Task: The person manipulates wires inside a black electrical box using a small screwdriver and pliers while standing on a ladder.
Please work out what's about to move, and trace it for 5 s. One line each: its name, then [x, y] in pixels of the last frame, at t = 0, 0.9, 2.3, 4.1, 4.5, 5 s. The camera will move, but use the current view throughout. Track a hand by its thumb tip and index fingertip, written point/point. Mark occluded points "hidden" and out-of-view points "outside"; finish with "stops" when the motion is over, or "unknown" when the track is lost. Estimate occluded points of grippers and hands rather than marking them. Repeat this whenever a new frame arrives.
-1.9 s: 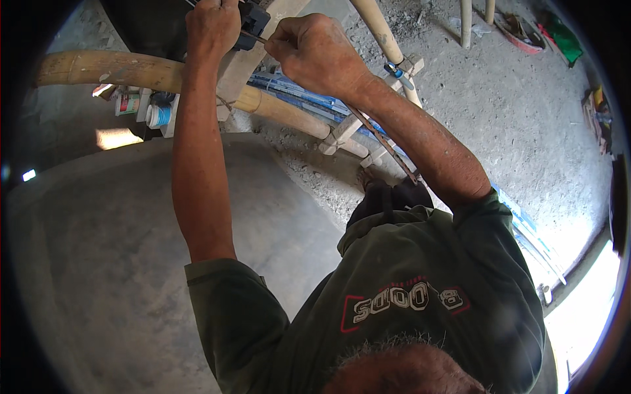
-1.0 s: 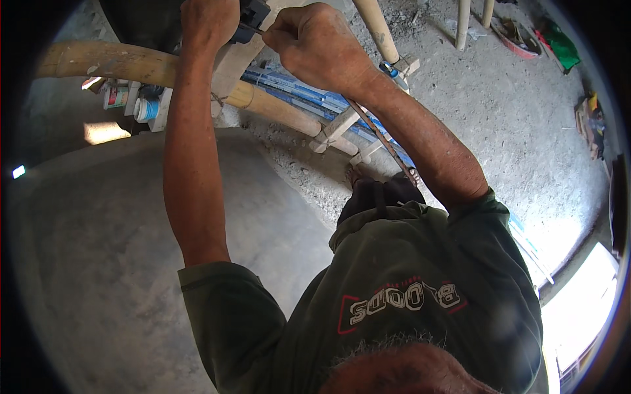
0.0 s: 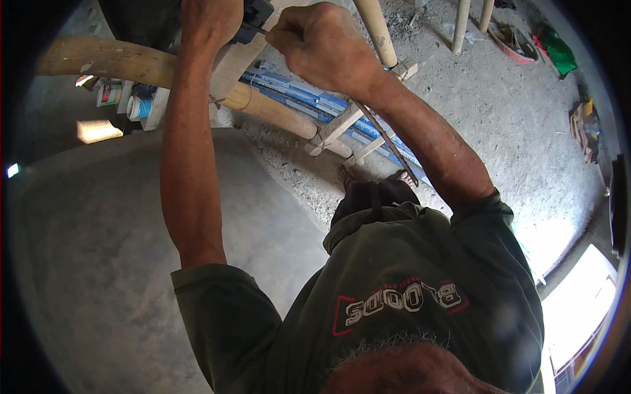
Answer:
hacksaw blade: [364, 110] [357, 92] [383, 100] [390, 94] [389, 130] [355, 99]
right hand: [279, 33]/[286, 39] [270, 18]/[281, 22] [286, 28]/[296, 37] [293, 26]/[307, 31] [310, 41]/[320, 54] [273, 28]/[279, 28]

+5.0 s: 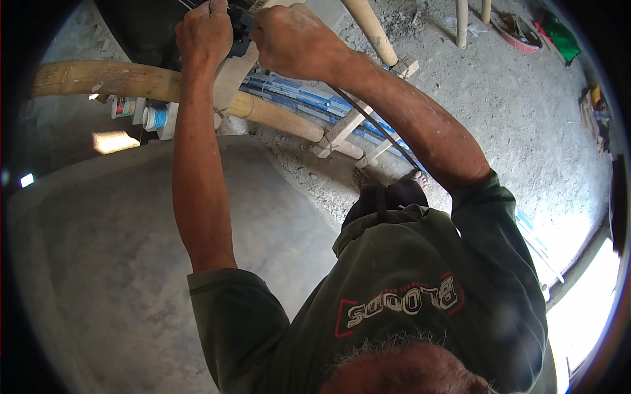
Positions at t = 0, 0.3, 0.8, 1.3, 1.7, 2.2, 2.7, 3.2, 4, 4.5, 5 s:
black electrical box: [240, 31] [241, 33] [244, 35] [240, 30] [233, 33] [237, 29] [248, 27] [246, 29] [253, 28] [250, 25] [245, 28]
hacksaw blade: [349, 100] [351, 101] [365, 107] [358, 102] [365, 108] [375, 116] [380, 116] [382, 105] [383, 119] [363, 117] [390, 114]
left hand: outside/[210, 21] outside/[211, 18] outside/[208, 22] outside/[215, 10] [210, 1]/[212, 23] outside/[217, 1] outside/[220, 15] outside/[219, 19] outside/[219, 16] outside/[217, 11] [219, 3]/[214, 20]
right hand: [263, 40]/[269, 39] [268, 46]/[271, 43] [273, 46]/[279, 48] [265, 49]/[270, 45] [328, 80]/[331, 83] [274, 50]/[274, 46] [286, 54]/[287, 44] [273, 46]/[288, 47] [287, 56]/[292, 47] [277, 54]/[281, 47] [303, 50]/[305, 48]

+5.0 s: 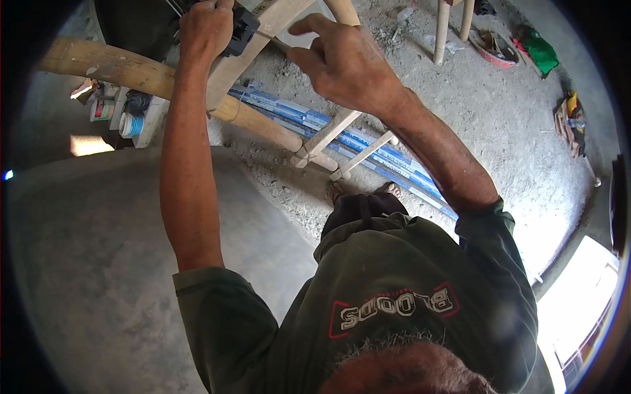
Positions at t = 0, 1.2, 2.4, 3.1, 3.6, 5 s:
hacksaw blade: [379, 118] [363, 102] [373, 112] [370, 101] [367, 111] [449, 158]
left hand: [222, 2]/[214, 19] outside/[223, 19] [233, 4]/[217, 16] outside/[219, 17] [223, 3]/[212, 24] outside/[218, 6]
right hand: [303, 53]/[303, 52] [287, 44]/[297, 53] [285, 46]/[296, 48] [283, 42]/[296, 46] [280, 55]/[282, 47] [390, 67]/[401, 74]

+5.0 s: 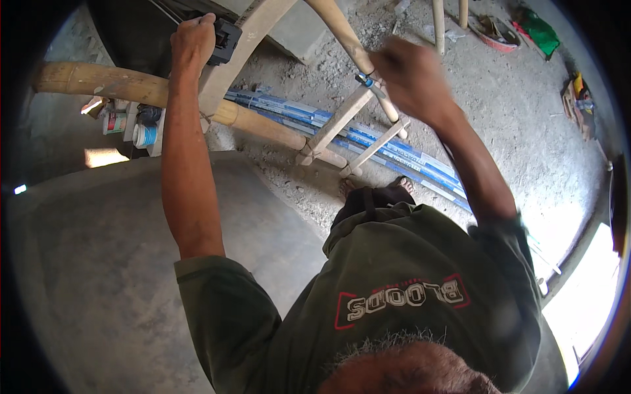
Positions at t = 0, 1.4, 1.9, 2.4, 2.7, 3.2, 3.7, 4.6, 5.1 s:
black electrical box: [224, 40] [315, 113] [318, 144] [317, 141] [307, 143] [300, 133] [326, 119] [376, 112] [387, 124]
hacksaw blade: [442, 142] [415, 103] [343, 99] [297, 145] [288, 151] [281, 142] [305, 116] [351, 97] [364, 105]
blue-handled pliers: [367, 82] [367, 82] [374, 81] [378, 80] [380, 80] [381, 61] [448, 105] [426, 141] [419, 138]
left hand: [209, 11]/[209, 19] [314, 134]/[288, 96] [294, 142]/[304, 121] [289, 131]/[306, 124] [287, 131]/[296, 130] [266, 122]/[289, 118] [311, 96]/[326, 102] [380, 91]/[380, 86] [400, 111]/[392, 96]
right hand: [370, 56]/[383, 62] [420, 92]/[419, 89] [361, 79]/[362, 76] [338, 87]/[336, 88] [370, 93]/[383, 75] [379, 64]/[386, 60] [460, 107]/[445, 106] [428, 173]/[428, 141] [428, 170]/[427, 142]

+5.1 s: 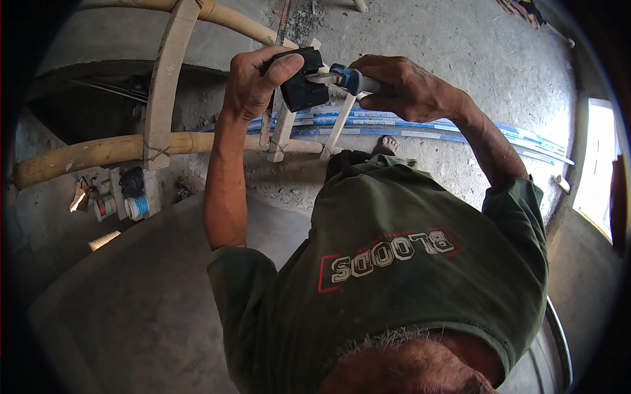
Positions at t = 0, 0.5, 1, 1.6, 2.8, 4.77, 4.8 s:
black electrical box: [303, 79] [305, 88] [283, 78] [297, 80] [309, 74] [298, 56] [297, 56]
hacksaw blade: [273, 74] [275, 76] [264, 86] [270, 80] [279, 59] [273, 53] [272, 52]
blue-handled pliers: [351, 81] [352, 89] [364, 83] [341, 79] [364, 86] [381, 85] [383, 82]
left hand: [300, 59]/[299, 56] [310, 70]/[303, 63] [261, 55]/[283, 65] [284, 58]/[295, 63] [326, 62]/[306, 52] [284, 35]/[294, 32] [283, 35]/[291, 30]
right hand: [368, 101]/[354, 77] [367, 107]/[371, 95] [367, 109]/[363, 90] [353, 104]/[353, 86] [375, 104]/[379, 89] [388, 113]/[384, 97] [389, 111]/[385, 94]

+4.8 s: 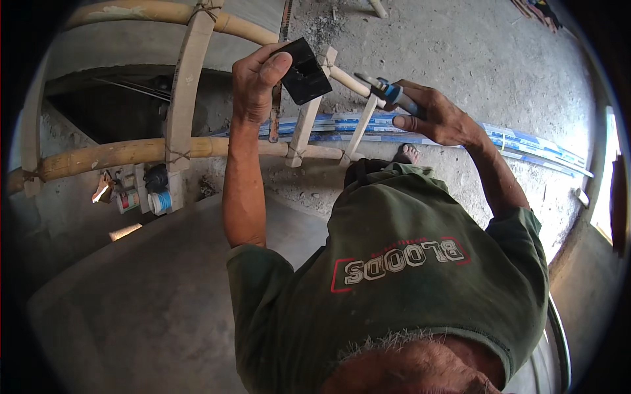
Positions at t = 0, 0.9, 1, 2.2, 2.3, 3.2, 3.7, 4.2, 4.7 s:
black electrical box: [303, 72] [223, 179] [232, 197] [231, 210] [219, 183] [162, 98] [172, 95] [180, 88] [191, 77]
hacksaw blade: [279, 69] [212, 171] [222, 184] [219, 209] [209, 191] [355, 115] [285, 114] [274, 117] [261, 102]
blue-handled pliers: [391, 94] [373, 59] [358, 37] [215, 15] [215, 15] [215, 15] hidden hidden hidden
left hand: [286, 53]/[298, 46] [198, 204]/[203, 160] [200, 218]/[208, 176] [196, 229]/[214, 186] [194, 207]/[205, 169] [163, 102]/[141, 99] [157, 96]/[158, 91] [162, 74]/[168, 76] [171, 72]/[172, 71]
right hand: [393, 124]/[393, 107] [357, 81]/[359, 72] [332, 55]/[332, 42] [211, 71]/[230, 68] [216, 102]/[235, 115] [304, 82]/[305, 69] [249, 114]/[244, 102] [201, 104]/[203, 99] [190, 97]/[197, 91]

